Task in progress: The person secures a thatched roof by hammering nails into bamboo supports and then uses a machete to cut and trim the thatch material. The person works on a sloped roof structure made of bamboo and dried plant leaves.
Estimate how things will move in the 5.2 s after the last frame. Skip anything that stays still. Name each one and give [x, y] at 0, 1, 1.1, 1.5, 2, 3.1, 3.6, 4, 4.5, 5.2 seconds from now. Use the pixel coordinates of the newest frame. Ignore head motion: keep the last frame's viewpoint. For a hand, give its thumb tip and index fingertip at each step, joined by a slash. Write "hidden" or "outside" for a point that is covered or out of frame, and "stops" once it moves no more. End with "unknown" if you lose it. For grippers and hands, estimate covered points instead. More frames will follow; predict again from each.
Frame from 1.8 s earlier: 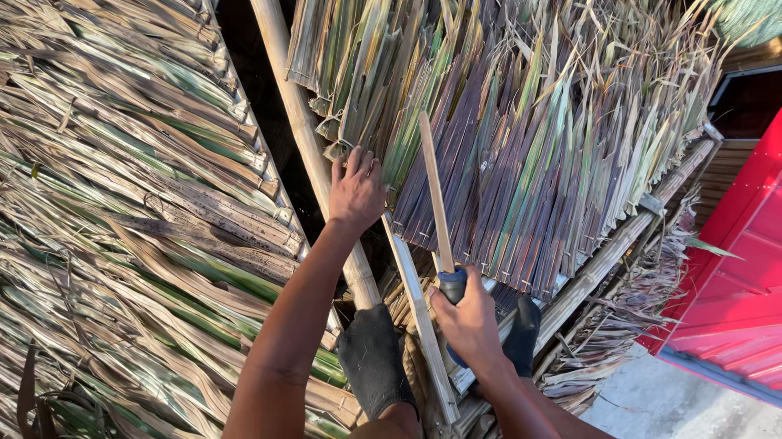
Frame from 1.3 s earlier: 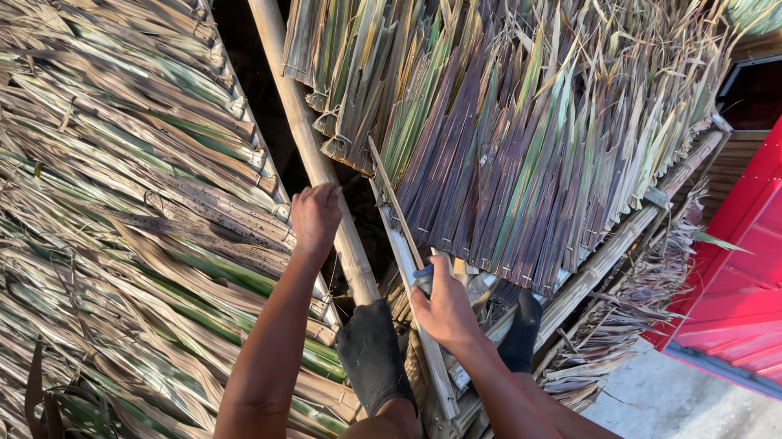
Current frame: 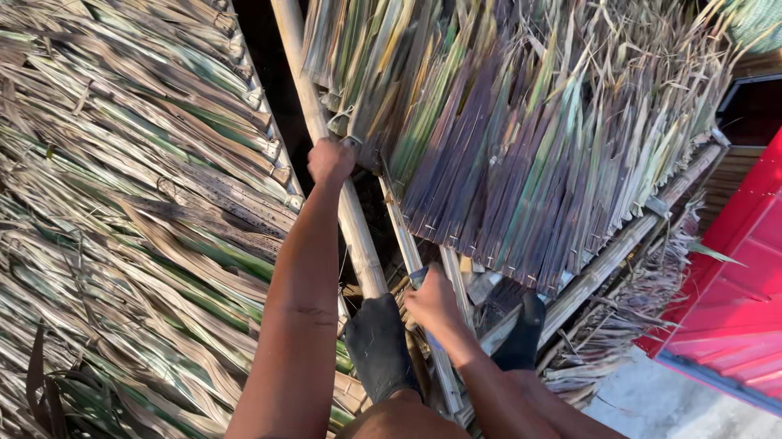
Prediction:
machete with blue handle: [407, 250] [427, 261] [436, 266] [455, 275] [448, 277] [406, 247] [400, 238] [400, 233] [396, 234] [412, 216]
brown and olive thatch piece: [381, 98] [370, 93] [374, 99] [377, 97] [377, 97] [369, 85] [377, 82] [384, 82] [389, 84] [387, 92]
left hand: [345, 136]/[337, 136] [346, 137]/[338, 139] [347, 142]/[331, 132] [392, 151]/[418, 150] [405, 160]/[422, 153] [359, 150]/[337, 137] [364, 152]/[334, 143] [367, 149]/[343, 137] [362, 150]/[346, 145] [354, 157]/[346, 157]
right hand: [410, 281]/[430, 268] [421, 306]/[423, 300] [436, 313]/[432, 309] [476, 336]/[454, 331] [478, 338]/[456, 338] [407, 282]/[423, 267] [402, 278]/[412, 269] [395, 274]/[404, 263] [392, 275]/[407, 260] [407, 268]/[418, 259]

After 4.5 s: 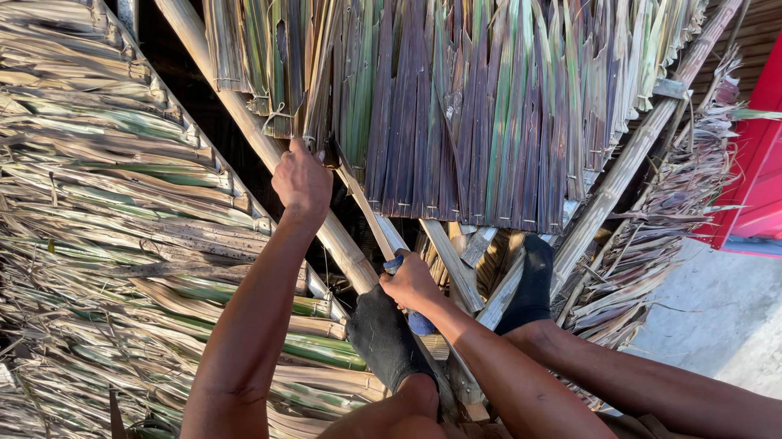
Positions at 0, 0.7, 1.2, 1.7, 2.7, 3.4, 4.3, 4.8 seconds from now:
machete with blue handle: [379, 232] [378, 215] [385, 221] [386, 226] [401, 233] [405, 235] [422, 191] [394, 234]
left hand: [317, 157]/[299, 156] [310, 167]/[301, 169] [311, 170]/[302, 170] [306, 184]/[299, 180] [300, 151]/[283, 147] [300, 156]/[287, 147] [305, 146]/[291, 149] [305, 146]/[286, 139]
right hand: [383, 276]/[398, 255] [386, 272]/[398, 257] [393, 268]/[403, 254] [398, 265]/[409, 255] [400, 267]/[412, 265] [416, 287]/[428, 268] [402, 300]/[427, 268] [407, 287]/[419, 270]

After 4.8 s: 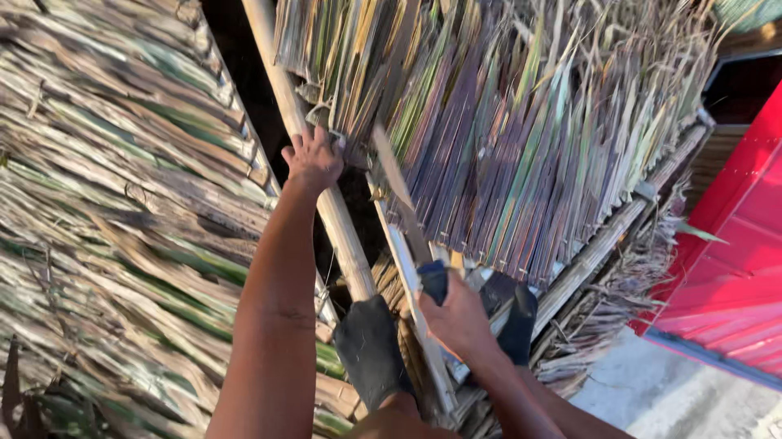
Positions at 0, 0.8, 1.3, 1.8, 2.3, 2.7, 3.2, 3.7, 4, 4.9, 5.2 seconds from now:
machete with blue handle: [418, 244] [460, 225] [545, 192] [394, 247] [395, 254] [402, 240] [430, 226] [430, 207] [420, 227] [393, 223] [373, 218]
brown and olive thatch piece: [364, 91] [365, 97] [362, 87] [359, 87] [373, 84] [365, 90] [337, 92] [202, 86] [161, 56] [161, 56] hidden
dark green thatch piece with string tie: [334, 67] [334, 67] [334, 67] [334, 67] [334, 67] [334, 67] [334, 67] [334, 67] [334, 67] [343, 61] [334, 51]
left hand: [335, 143]/[316, 132] [337, 143]/[321, 140] [334, 141]/[315, 132] [340, 136]/[327, 133] [334, 187]/[329, 185] [327, 182]/[323, 184] [322, 189]/[316, 182] [290, 166]/[290, 175] [328, 143]/[325, 126] [320, 120]/[313, 120] [319, 109]/[305, 111]
right hand: [422, 296]/[434, 283] [413, 297]/[432, 283] [424, 282]/[440, 270] [392, 302]/[403, 292] [397, 306]/[403, 297] [404, 294]/[412, 285] [414, 287]/[424, 275] [419, 287]/[433, 266] [410, 283]/[421, 273] [393, 261]/[408, 252] [368, 252]/[380, 248]

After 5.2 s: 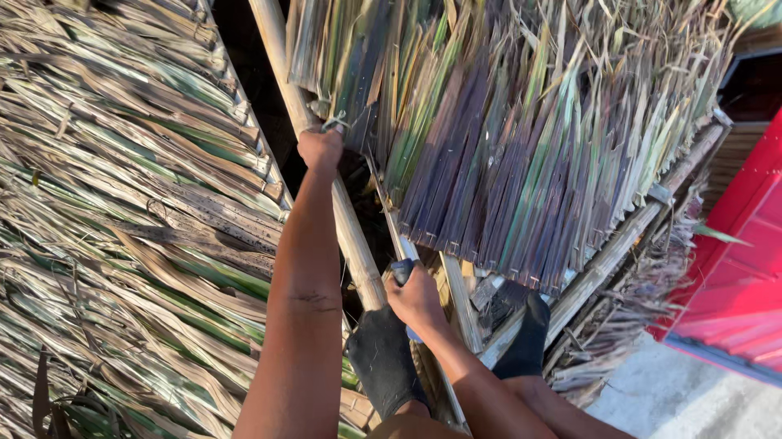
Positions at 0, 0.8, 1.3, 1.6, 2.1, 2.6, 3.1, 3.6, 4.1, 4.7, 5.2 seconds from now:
machete with blue handle: [395, 238] [424, 208] [439, 201] [404, 211] [423, 228] [424, 237] [529, 120] [411, 175] [406, 180] [419, 157] [380, 206]
dark green thatch piece with string tie: [358, 67] [383, 85] [373, 89] [295, 71] [261, 92] [322, 49] outside outside [171, 94] hidden hidden
green and yellow thatch piece: [342, 72] [342, 72] [342, 72] [342, 72] [342, 72] [342, 72] [342, 72] [342, 72] [342, 72] [346, 55] [350, 46]
left hand: [342, 124]/[328, 125] [346, 153]/[339, 163] [345, 156]/[342, 162] [336, 158]/[337, 166] [326, 136]/[322, 143] [356, 112]/[341, 104] [206, 28]/outside [29, 147]/[0, 151] [305, 117]/[296, 105] [326, 102]/[316, 100] [323, 101]/[315, 94]
right hand: [389, 272]/[401, 267] [415, 268]/[424, 262] [412, 257]/[420, 250] [404, 273]/[419, 267] [416, 277]/[425, 269] [418, 284]/[423, 279] [493, 165]/[501, 169] [432, 213]/[443, 202] [409, 227]/[426, 218] [387, 229]/[401, 218] [374, 245]/[385, 254]

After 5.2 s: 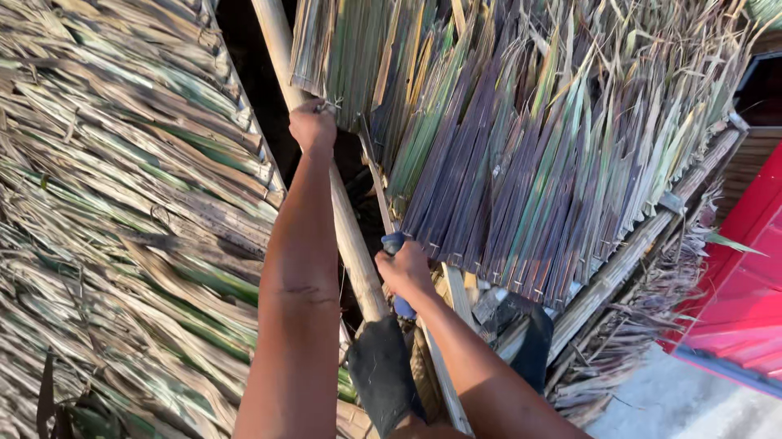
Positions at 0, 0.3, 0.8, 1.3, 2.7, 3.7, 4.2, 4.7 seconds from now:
machete with blue handle: [386, 219] [391, 226] [407, 185] [390, 212] [410, 232] [373, 208] [370, 198] [370, 199]
green and yellow thatch piece: [354, 67] [419, 56] [357, 72] [242, 106] hidden hidden hidden hidden
pale gray-brown thatch piece: [313, 46] [313, 46] [313, 46] [313, 46] [313, 46] [303, 55] [314, 58] [229, 126]
left hand: [329, 114]/[321, 108] [374, 126]/[377, 110] [330, 139]/[326, 128] [306, 147]/[297, 135] [332, 138]/[329, 138] [310, 101]/[301, 106] [313, 93]/[303, 97] [312, 157]/[310, 157]
right hand: [380, 260]/[391, 269] [379, 259]/[384, 270] [392, 239]/[401, 242] [392, 247]/[402, 240] [411, 278]/[419, 278] [370, 247]/[388, 243] [355, 251]/[364, 263] [369, 247]/[378, 251]

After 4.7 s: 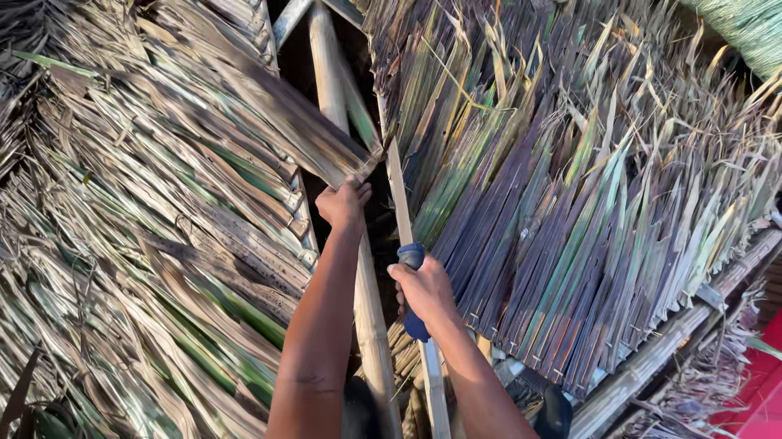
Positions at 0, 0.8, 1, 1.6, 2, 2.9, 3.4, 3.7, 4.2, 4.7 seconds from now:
machete with blue handle: [403, 217] [418, 204] [426, 206] [409, 194] [473, 196] [409, 239] [397, 259] [402, 231] [420, 245] [425, 269]
pale gray-brown thatch piece: [287, 116] [265, 52] [278, 112] [278, 112] [278, 112] [278, 112] [278, 112] [278, 112] hidden hidden
left hand: [351, 168]/[350, 168] [327, 141]/[315, 137] [341, 188]/[335, 183] [437, 226]/[419, 208] [486, 230]/[462, 216] [437, 286]/[414, 276] [423, 276]/[409, 266] [415, 270]/[397, 256] [423, 281]/[411, 266] [440, 307]/[425, 292]
right hand: [393, 265]/[401, 271] [410, 249]/[421, 245] [419, 248]/[433, 238] [446, 309]/[469, 274] [505, 301]/[511, 274] [459, 294]/[451, 285] [461, 281]/[455, 269] [447, 269]/[443, 262] [437, 357]/[453, 336] [375, 377]/[386, 343]

